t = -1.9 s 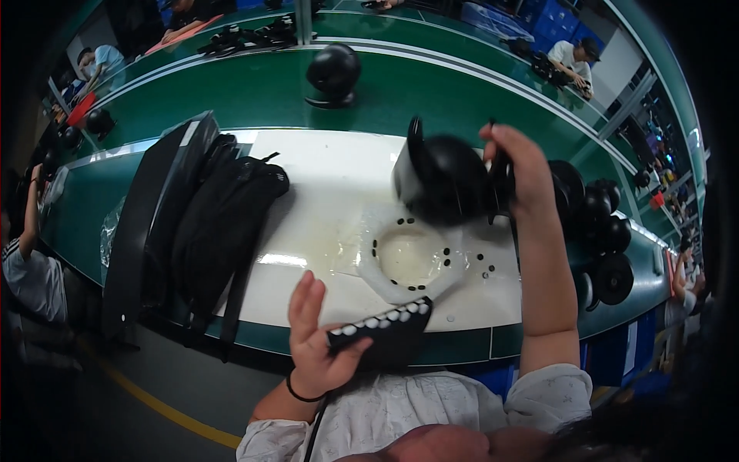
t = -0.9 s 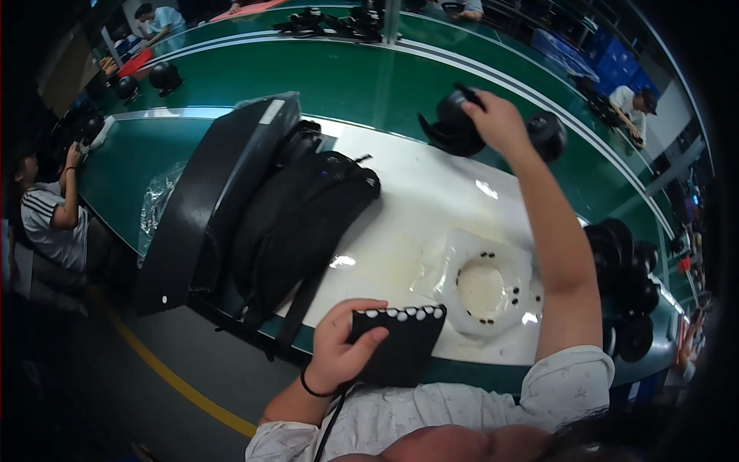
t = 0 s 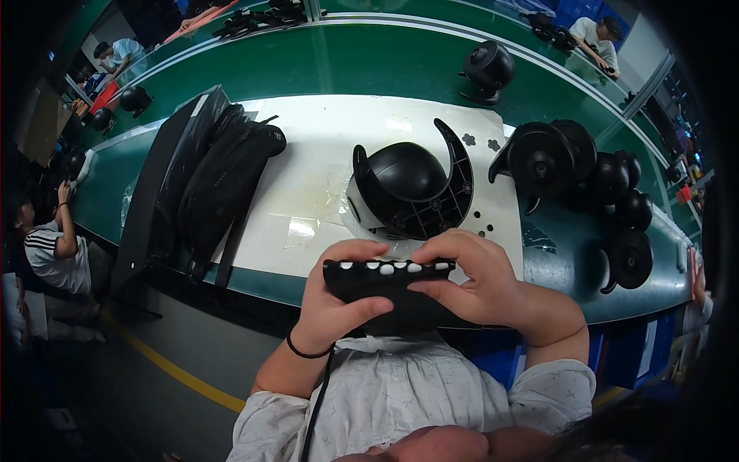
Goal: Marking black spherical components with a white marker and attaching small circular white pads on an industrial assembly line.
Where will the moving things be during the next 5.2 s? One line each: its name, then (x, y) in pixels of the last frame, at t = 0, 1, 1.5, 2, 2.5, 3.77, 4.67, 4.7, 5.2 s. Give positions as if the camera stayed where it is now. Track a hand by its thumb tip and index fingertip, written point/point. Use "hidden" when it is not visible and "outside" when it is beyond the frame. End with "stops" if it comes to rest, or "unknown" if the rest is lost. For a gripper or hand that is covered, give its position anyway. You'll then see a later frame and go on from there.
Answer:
black adhesive pad sheet: (393, 295) (388, 302) (413, 289) (417, 289) (419, 288) (417, 288) (404, 296) (404, 296) (403, 303)
left hand: (386, 291)/(370, 257) (396, 287)/(391, 278) (402, 274)/(402, 259) (408, 263)/(411, 252) (410, 259)/(410, 251) (408, 256)/(409, 250) (404, 268)/(408, 257) (404, 268)/(408, 256) (397, 269)/(406, 261)
right hand: (418, 295)/(415, 259) (419, 302)/(409, 296) (459, 207)/(464, 134) (449, 246)/(422, 217) (460, 231)/(470, 190) (471, 222)/(473, 193) (422, 299)/(419, 301) (424, 302)/(421, 307) (417, 290)/(410, 297)

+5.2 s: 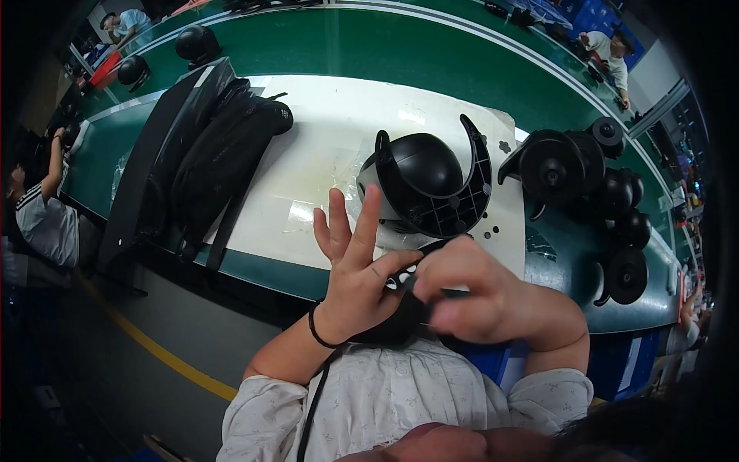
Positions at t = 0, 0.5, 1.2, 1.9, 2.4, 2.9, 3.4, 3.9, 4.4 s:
black adhesive pad sheet: (406, 300) (414, 292) (417, 289) (416, 290) (418, 287) (412, 287) (293, 261) (270, 249) (268, 252)
black sphere with crescent base: (425, 180) (425, 180) (425, 180) (425, 180) (425, 180) (421, 185) (458, 50) (494, 65) (494, 65)
black sphere with crescent base: (196, 45) (196, 45) (196, 45) (196, 45) (196, 45) (196, 45) (196, 45) (196, 45) (276, 15)
left hand: (403, 264)/(414, 257) (410, 265)/(416, 251) (412, 264)/(417, 251) (413, 263)/(414, 247) (409, 261)/(411, 249) (404, 259)/(406, 249) (283, 243)/(274, 231) (268, 243)/(260, 227) (261, 234)/(251, 216)
right hand: (428, 290)/(434, 301) (435, 230)/(431, 201) (407, 158)/(397, 87) (491, 141)/(489, 139) (485, 144)/(485, 138) (474, 125)/(452, 132) (427, 75)/(437, 75) (267, 62)/(273, 49) (353, 34)/(363, 33)

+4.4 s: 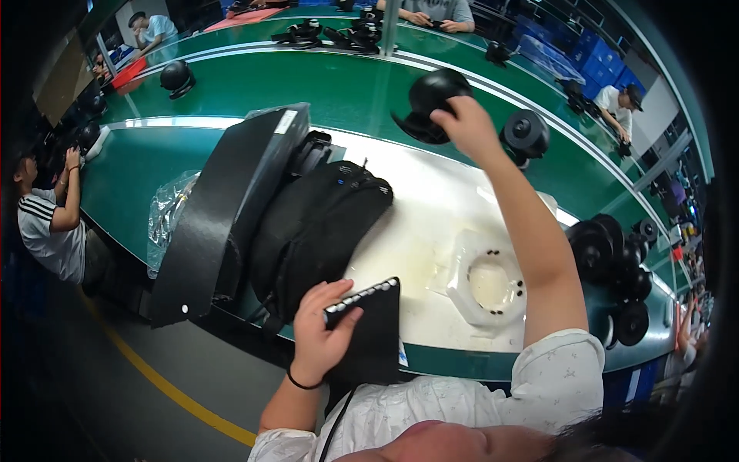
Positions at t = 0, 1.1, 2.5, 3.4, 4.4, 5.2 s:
black adhesive pad sheet: (369, 331) (508, 358) stops
black sphere with crescent base: (436, 104) (501, 268) stops
left hand: (360, 313)/(351, 296) (491, 353)/(484, 346) (493, 353)/(494, 343) (494, 331)/(507, 323) (492, 331)/(502, 322) (503, 341)/(498, 334)
right hand: (442, 112)/(447, 111) (531, 360)/(544, 329) (532, 369)/(549, 368) (547, 318)/(570, 280) (550, 285)/(551, 279) (525, 341)/(533, 325)

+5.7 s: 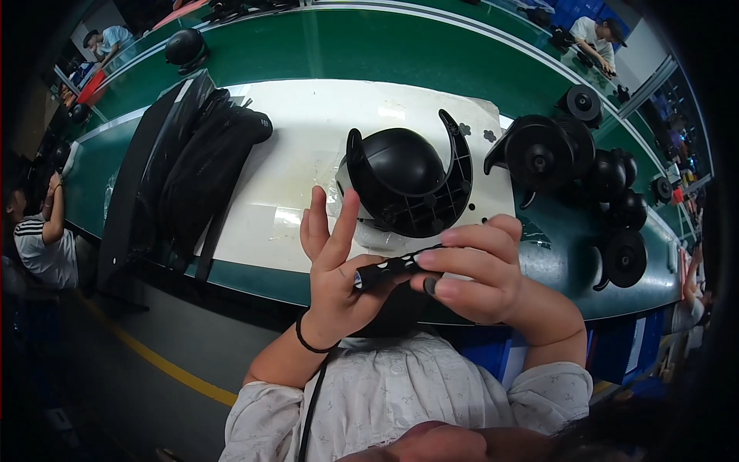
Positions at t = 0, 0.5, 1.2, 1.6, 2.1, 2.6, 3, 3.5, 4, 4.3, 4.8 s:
black adhesive pad sheet: (398, 297) (391, 298) (399, 292) (398, 290) (399, 286) (398, 288) (397, 289) (346, 279) (250, 260) stops
black sphere with crescent base: (403, 179) (403, 179) (403, 179) (403, 179) (403, 179) (403, 179) (403, 179) (432, 134) (439, 40) (477, 50) (477, 50)
black sphere with crescent base: (185, 49) (185, 49) (185, 49) (185, 49) (185, 49) (185, 49) (185, 49) (185, 49) (185, 49) (185, 49) (248, 11)
left hand: (402, 270)/(387, 261) (392, 274)/(388, 263) (395, 267)/(390, 257) (397, 266)/(387, 256) (397, 265)/(390, 255) (397, 260)/(391, 250) (394, 259)/(387, 250) (339, 265)/(319, 256) (243, 245)/(232, 237) (251, 247)/(240, 236) (247, 243)/(238, 233)
right hand: (429, 284)/(426, 287) (403, 280)/(407, 252) (412, 222)/(392, 158) (416, 221)/(402, 162) (391, 168)/(356, 118) (471, 130)/(469, 128) (470, 153)/(465, 136) (459, 54)/(451, 65) (399, 65)/(408, 70) (270, 69)/(276, 59) (314, 48)/(321, 43)

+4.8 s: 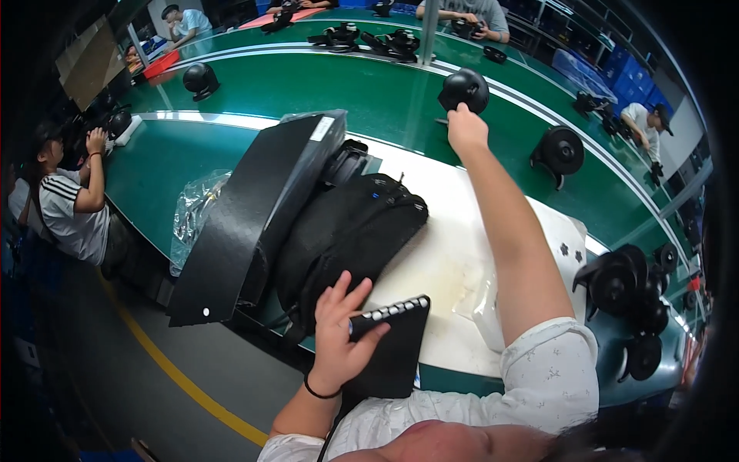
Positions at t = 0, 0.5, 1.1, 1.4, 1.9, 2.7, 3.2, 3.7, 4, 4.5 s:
black adhesive pad sheet: (390, 344) (478, 391) (513, 384) (515, 387) (514, 399) (520, 386) (515, 384) (518, 384) stops
black sphere with crescent base: (464, 92) (540, 302) (531, 297) stops
left hand: (383, 326)/(375, 315) (466, 392)/(470, 374) (508, 376)/(503, 363) (512, 377)/(506, 364) (513, 379)/(518, 370) (516, 370)/(515, 365) (517, 359)/(519, 351) stops
right hand: (444, 124)/(450, 119) (581, 258)/(569, 263) (566, 349)/(588, 319) (552, 365)/(562, 357) (536, 395)/(551, 395) (571, 335)/(615, 301) (558, 364)/(564, 366) (560, 352)/(579, 314) (567, 359)/(579, 341) (575, 322)/(579, 316)

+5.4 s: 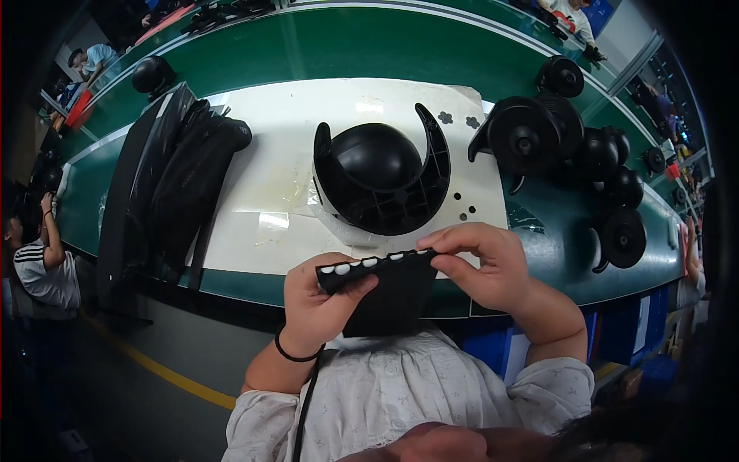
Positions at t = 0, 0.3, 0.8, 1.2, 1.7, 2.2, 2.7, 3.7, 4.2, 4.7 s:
black adhesive pad sheet: (387, 291) (384, 290) (379, 288) (365, 290) (379, 287) (378, 287) (380, 283) (380, 284) (360, 280) (249, 275)
black sphere with crescent base: (379, 176) (379, 176) (379, 176) (379, 176) (379, 176) (379, 176) (379, 176) (379, 176) (381, 170) (407, 28)
left hand: (373, 279)/(359, 262) (372, 277)/(358, 268) (372, 280)/(356, 270) (364, 280)/(348, 276) (374, 264)/(374, 246) (369, 263)/(372, 243) (371, 257)/(371, 240) (371, 254)/(364, 243) (352, 263)/(342, 250) (239, 257)/(225, 248)
right hand: (436, 266)/(434, 246) (425, 272)/(431, 262) (420, 284)/(422, 277) (388, 293)/(381, 295) (387, 217)/(378, 133) (387, 243)/(345, 207) (352, 152)/(338, 84) (446, 133)/(446, 126) (424, 89)/(410, 102) (383, 66)/(396, 67)

